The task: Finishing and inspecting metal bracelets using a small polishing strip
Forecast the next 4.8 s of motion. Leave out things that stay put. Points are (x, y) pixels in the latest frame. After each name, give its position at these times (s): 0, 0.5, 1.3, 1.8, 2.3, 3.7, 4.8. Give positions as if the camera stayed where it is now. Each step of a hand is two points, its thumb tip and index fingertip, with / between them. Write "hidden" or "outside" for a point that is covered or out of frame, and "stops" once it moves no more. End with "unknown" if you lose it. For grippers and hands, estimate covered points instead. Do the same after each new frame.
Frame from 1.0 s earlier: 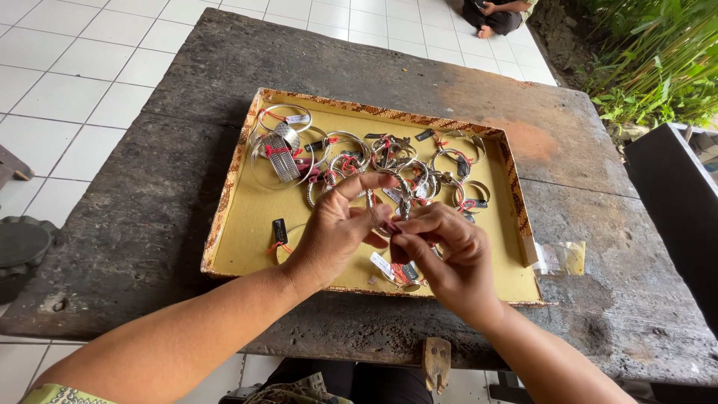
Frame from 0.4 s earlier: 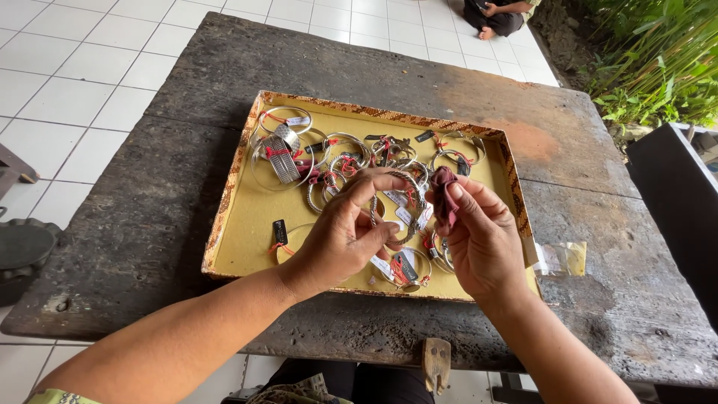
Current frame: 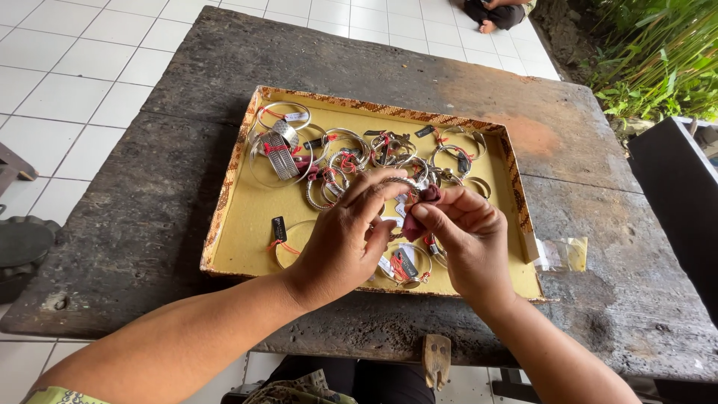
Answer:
twisted silver bracelet: (395, 205) (391, 203) (396, 215) (380, 195) (391, 209) (395, 215) (397, 209)
maroon polishing cloth: (418, 213) (434, 194) (418, 211) (424, 192) (409, 208) (411, 229) (416, 217)
left hand: (393, 220)/(407, 186) (387, 214)/(402, 178) (394, 231)/(407, 189) (380, 214)/(389, 172) (387, 224)/(403, 185) (390, 232)/(409, 199) (408, 233)/(412, 186)
right hand: (413, 212)/(420, 203) (440, 185)/(434, 177) (433, 191)/(418, 206) (431, 199)/(423, 192) (416, 211)/(425, 210) (412, 212)/(407, 222) (429, 213)/(419, 213)

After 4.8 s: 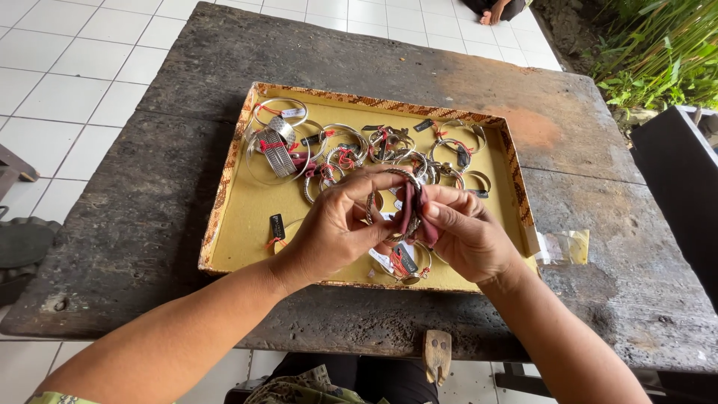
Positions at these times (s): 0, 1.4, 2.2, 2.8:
twisted silver bracelet: (395, 205) (380, 189) (397, 205) (414, 203)
maroon polishing cloth: (415, 213) (416, 216) (406, 211) (415, 192)
left hand: (406, 230)/(410, 182) (388, 215)/(389, 166) (398, 238)/(414, 186) (409, 227)/(412, 220)
right hand: (428, 209)/(417, 209) (419, 192)/(415, 207) (398, 207)/(395, 210) (426, 192)/(416, 188)

